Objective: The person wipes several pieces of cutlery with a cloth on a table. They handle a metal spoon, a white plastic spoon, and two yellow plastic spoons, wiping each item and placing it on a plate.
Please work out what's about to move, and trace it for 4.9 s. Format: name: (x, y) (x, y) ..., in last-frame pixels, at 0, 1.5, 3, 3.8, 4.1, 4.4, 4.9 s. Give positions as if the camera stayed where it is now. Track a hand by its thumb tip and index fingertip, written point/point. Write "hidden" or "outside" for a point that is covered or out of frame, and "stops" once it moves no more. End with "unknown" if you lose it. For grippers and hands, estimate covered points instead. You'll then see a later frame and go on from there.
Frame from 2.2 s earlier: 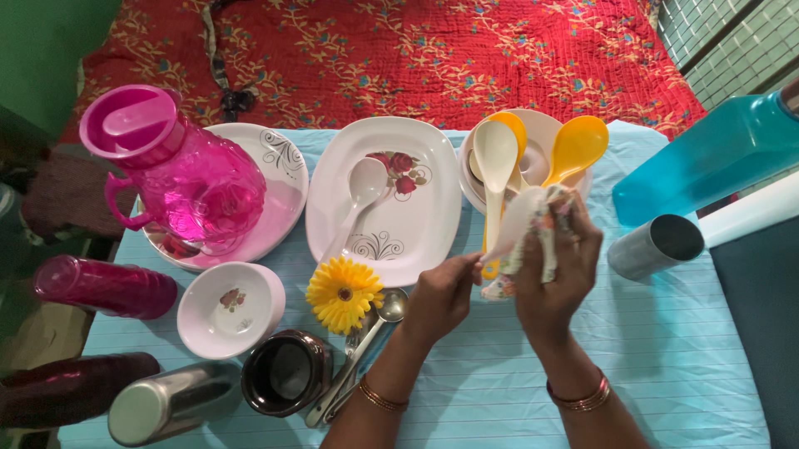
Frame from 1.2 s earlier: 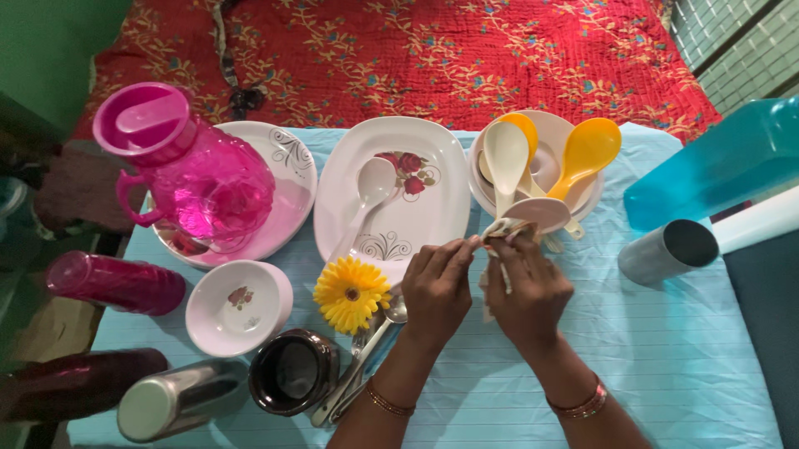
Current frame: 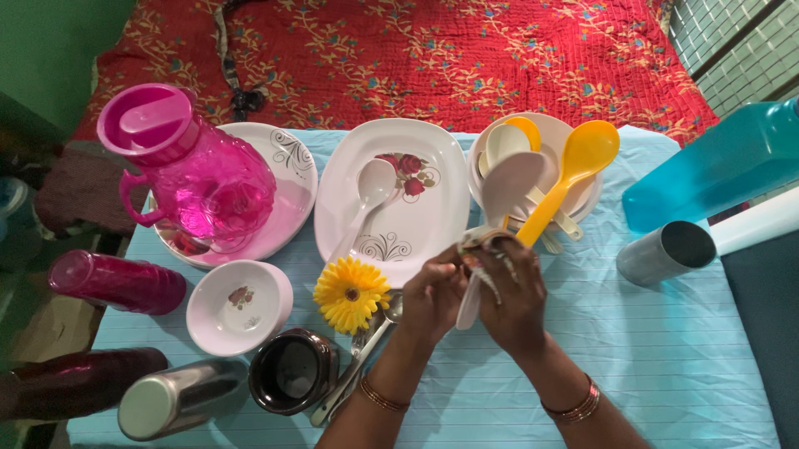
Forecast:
pale pinkish-white plastic serving spoon: (497, 218) (577, 145) (531, 160) stops
pale pinkish-white plastic serving spoon: (363, 213) (363, 213) (431, 198) (495, 254) (506, 254) (505, 241) (511, 255)
floral wiping cloth: (484, 247) (541, 283) (540, 244) (526, 225) (541, 224) (532, 260) (534, 234)
left hand: (449, 261)/(479, 240) (388, 231)/(378, 205) (426, 234)/(428, 225) (484, 280)/(486, 277) (490, 286)/(492, 278) (489, 279)/(493, 272) (495, 290)/(495, 281)
right hand: (482, 269)/(478, 247) (545, 231)/(551, 234) (532, 243)/(537, 223) (517, 241)/(509, 230) (540, 231)/(536, 232) (537, 226)/(542, 219) (541, 233)/(537, 230)

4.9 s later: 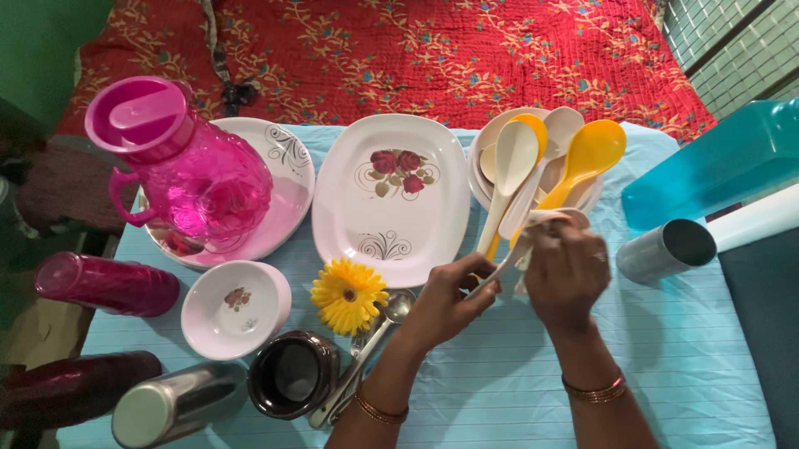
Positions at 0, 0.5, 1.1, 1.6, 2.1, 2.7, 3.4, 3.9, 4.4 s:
pale pinkish-white plastic serving spoon: (514, 253) (510, 237) (495, 235) (491, 236) (507, 236) (518, 227) (504, 244) (521, 237) (511, 245)
floral wiping cloth: (537, 232) (514, 257) (503, 243) (502, 251) (527, 235) (513, 236) (555, 237) (514, 231) (553, 248)
left hand: (497, 289)/(496, 279) (489, 275)/(492, 272) (482, 266)/(485, 262) (480, 266)/(482, 267) (484, 262)/(487, 245) stops
right hand: (544, 230)/(540, 228) (516, 247)/(513, 232) (506, 253)/(501, 235) (508, 253)/(497, 235) (529, 251)/(521, 230) (504, 250)/(491, 231) (574, 219)/(580, 197) (506, 252)/(504, 224) (578, 222)/(582, 201)

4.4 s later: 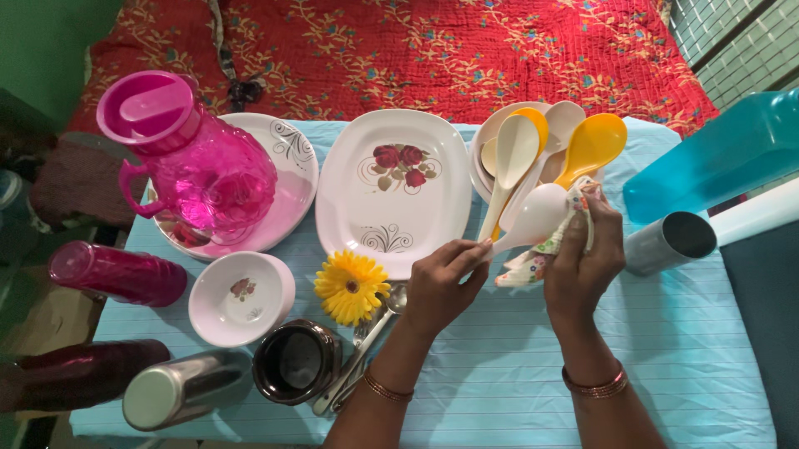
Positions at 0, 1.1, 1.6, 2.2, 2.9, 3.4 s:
pale pinkish-white plastic serving spoon: (512, 238) (496, 215) (448, 241) (467, 235) (489, 227) (506, 241)
floral wiping cloth: (553, 241) (506, 250) (468, 254) (534, 227) (504, 232) (498, 231)
left hand: (486, 261)/(490, 243) (475, 259)/(491, 240) (412, 221)/(428, 230) (430, 243)/(449, 255) (434, 244)/(448, 252) (442, 248)/(453, 265)
right hand: (578, 215)/(583, 195) (478, 252)/(494, 227) (475, 275)/(464, 255) (489, 264)/(475, 247) (500, 249)/(493, 226) (483, 261)/(472, 240)

